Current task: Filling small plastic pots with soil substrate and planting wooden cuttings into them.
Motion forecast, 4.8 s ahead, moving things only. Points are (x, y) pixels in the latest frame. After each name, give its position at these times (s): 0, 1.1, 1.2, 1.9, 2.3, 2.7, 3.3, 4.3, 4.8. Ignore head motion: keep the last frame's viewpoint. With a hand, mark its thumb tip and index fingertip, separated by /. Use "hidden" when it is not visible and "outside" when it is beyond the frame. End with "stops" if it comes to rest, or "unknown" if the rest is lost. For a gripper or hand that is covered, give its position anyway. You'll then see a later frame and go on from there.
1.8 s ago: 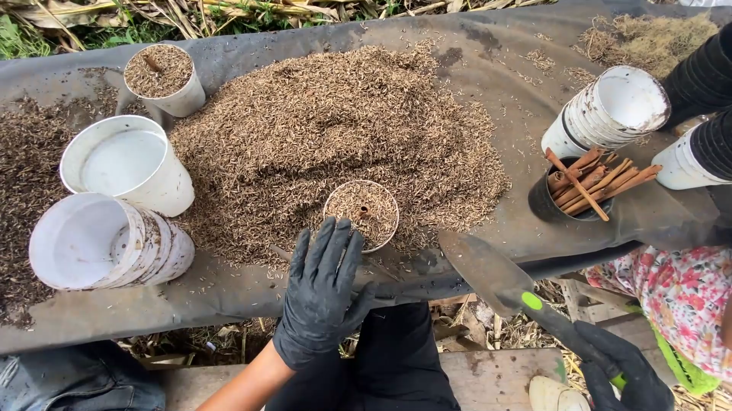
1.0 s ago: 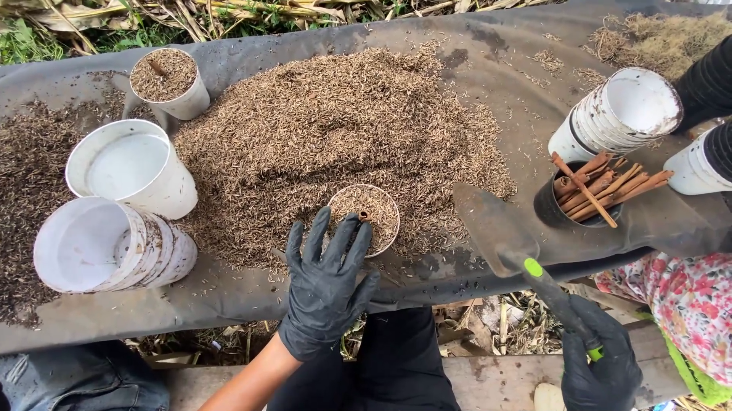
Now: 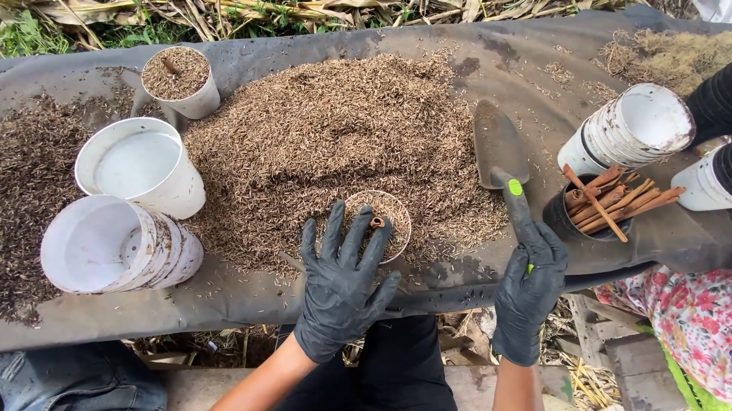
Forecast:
left hand: (399, 274)/(388, 222) (387, 271)/(373, 224) (387, 269)/(372, 224) (391, 267)/(357, 186) (391, 266)/(374, 186) (389, 267)/(371, 189) (377, 272)/(368, 205) (297, 256)/(294, 245) (373, 269)/(328, 211)
right hand: (529, 247)/(527, 221) (524, 249)/(522, 224) (522, 247)/(523, 224) (414, 258)/(410, 186) (395, 250)/(398, 187) (391, 244)/(396, 181) (388, 260)/(389, 204) (452, 253)/(472, 220) (390, 255)/(415, 210)

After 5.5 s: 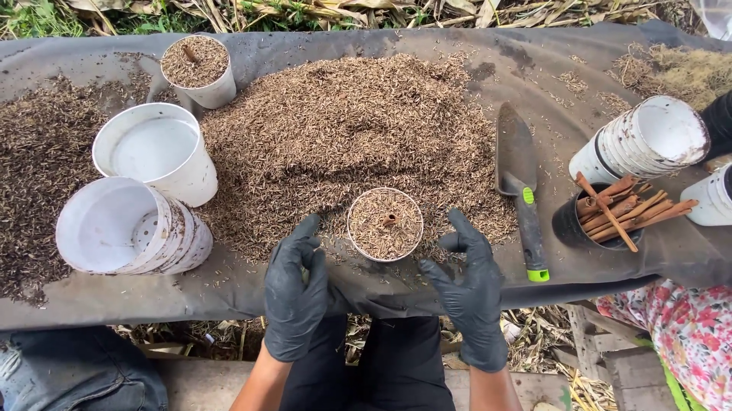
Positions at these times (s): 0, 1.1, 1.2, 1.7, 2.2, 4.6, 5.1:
filled white pot with cutting: (384, 227) (384, 227) (384, 227) (391, 221) (450, 179) (443, 28) (445, 29)
left hand: (314, 251)/(310, 219) (370, 261)/(338, 204) (374, 257)/(346, 203) (376, 254)/(350, 203) (423, 213)/(404, 143) unknown
right hand: (423, 257)/(457, 211) (400, 267)/(437, 194) (388, 266)/(423, 188) (386, 264)/(429, 183) (428, 226)/(501, 118) (415, 56)/(461, 18) (416, 53)/outside

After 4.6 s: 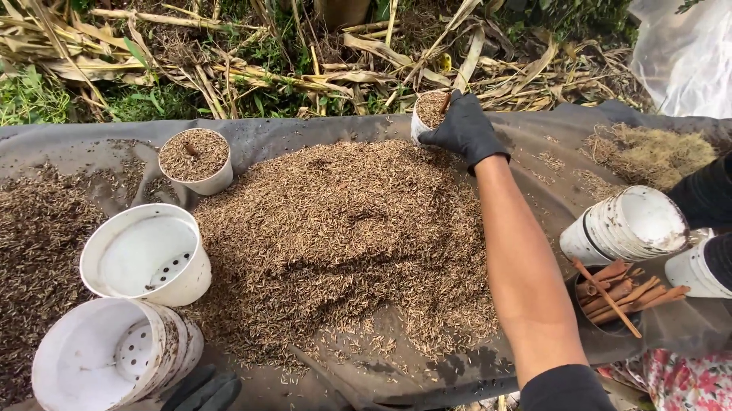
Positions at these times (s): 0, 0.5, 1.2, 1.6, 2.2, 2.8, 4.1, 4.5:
filled white pot with cutting: (432, 118) (434, 118) (446, 132) stops
translucent white pot with drainage holes: (101, 355) (101, 355) (101, 355) (101, 355) (101, 355) (94, 372) (161, 332) (299, 309)
right hand: (408, 142)/(447, 108) (409, 140)/(457, 91) (499, 188)/(477, 169) (451, 328)/(426, 324) (451, 344)/(438, 340) (468, 344)/(446, 342) (453, 342)/(441, 334) (502, 321)/(530, 307)

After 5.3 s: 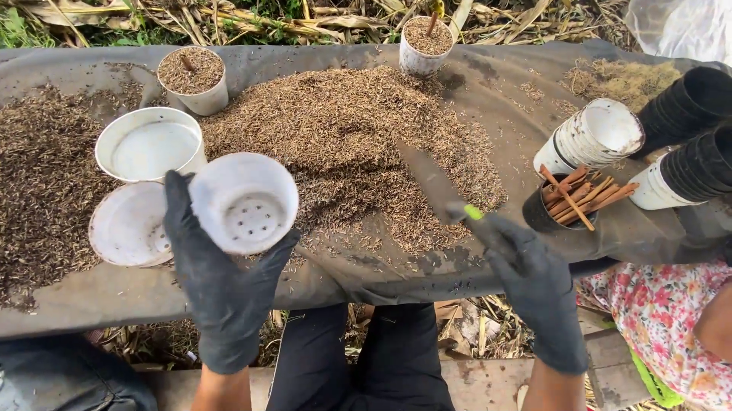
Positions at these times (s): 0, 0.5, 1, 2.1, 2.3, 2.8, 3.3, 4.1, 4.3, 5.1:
garden trowel with green accents: (457, 205) (345, 313) (303, 272) (405, 201) (433, 206) (437, 282) (381, 262) (374, 218) (394, 217) (463, 242)
translucent white pot with drainage holes: (244, 204) (206, 211) (208, 221) (245, 225) (277, 225) (282, 239) (248, 274) (266, 275) (277, 275) (301, 267)
left hand: (297, 228)/(171, 178) (269, 229)/(115, 191) (267, 239)/(127, 201) (289, 258)/(165, 199) (310, 256)/(212, 197) (312, 270)/(223, 214) (302, 356)/(208, 308) (302, 303)/(211, 257) (308, 305)/(223, 259) (332, 297)/(249, 245)
right hand: (489, 252)/(494, 216) (401, 342)/(360, 312) (347, 293)/(321, 271) (449, 224)/(432, 202) (485, 238)/(466, 207) (493, 307)/(465, 278) (435, 280)/(398, 260) (419, 233)/(401, 214) (442, 232)/(426, 211) (521, 266)/(506, 237)

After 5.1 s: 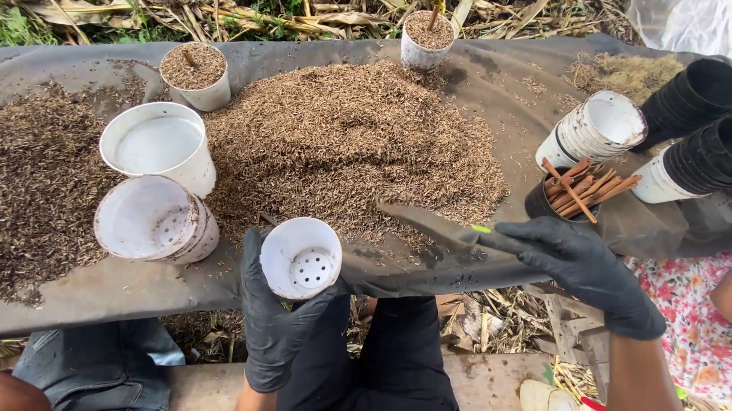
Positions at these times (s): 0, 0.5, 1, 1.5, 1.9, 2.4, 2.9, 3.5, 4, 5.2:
garden trowel with green accents: (462, 234) (423, 257) (400, 220) (377, 205) (387, 197) (443, 175) (407, 171) (497, 268) (414, 204) (462, 157)
translucent white pot with drainage holes: (301, 259) (293, 246) (302, 250) (306, 252) (312, 244) (332, 222) (353, 210) (337, 195) (335, 208) (357, 203)
left hand: (331, 290)/(249, 238) (325, 277)/(238, 226) (331, 282)/(248, 225) (334, 283)/(257, 223) (337, 276)/(261, 216) (360, 248)/(285, 184) (378, 233)/(305, 177) (364, 221)/(289, 169) (362, 231)/(290, 182) (384, 232)/(319, 176)
right hand: (520, 257)/(505, 229) (472, 276)/(456, 249) (450, 228)/(429, 210) (416, 207)/(401, 193) (425, 204)/(414, 188) (494, 189)/(487, 167) (508, 97)/(488, 111) (564, 283)/(550, 254) (460, 208)/(457, 196) (561, 140)/(517, 128)

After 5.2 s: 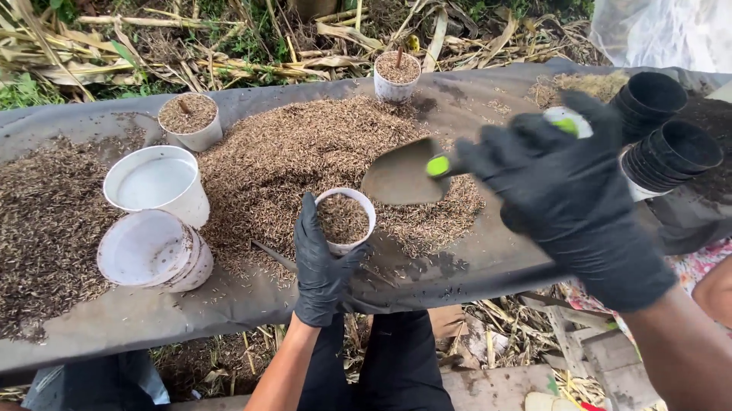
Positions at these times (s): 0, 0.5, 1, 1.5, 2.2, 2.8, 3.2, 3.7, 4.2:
garden trowel with green accents: (426, 170) (467, 248) (380, 223) (439, 197) (455, 197) (448, 160) (417, 153) (422, 161) (426, 160)
translucent white pot with drainage holes: (343, 221) (320, 194) (310, 208) (337, 215) (340, 211) (355, 214) (363, 217) (376, 215) (367, 213)
left hand: (371, 247)/(306, 198) (347, 214)/(272, 172) (342, 226)/(256, 184) (362, 240)/(285, 185) (361, 233)/(299, 186) (373, 237)/(317, 183) (387, 244)/(331, 188) (399, 239)/(349, 187) (388, 235)/(338, 188)
right hand: (506, 148)/(466, 141) (530, 263)/(506, 235) (410, 237)/(421, 223) (485, 216)/(485, 198) (504, 213)/(500, 189) (479, 198)/(483, 177) (447, 184)/(447, 161) (451, 200)/(453, 173) (596, 198)/(606, 187)

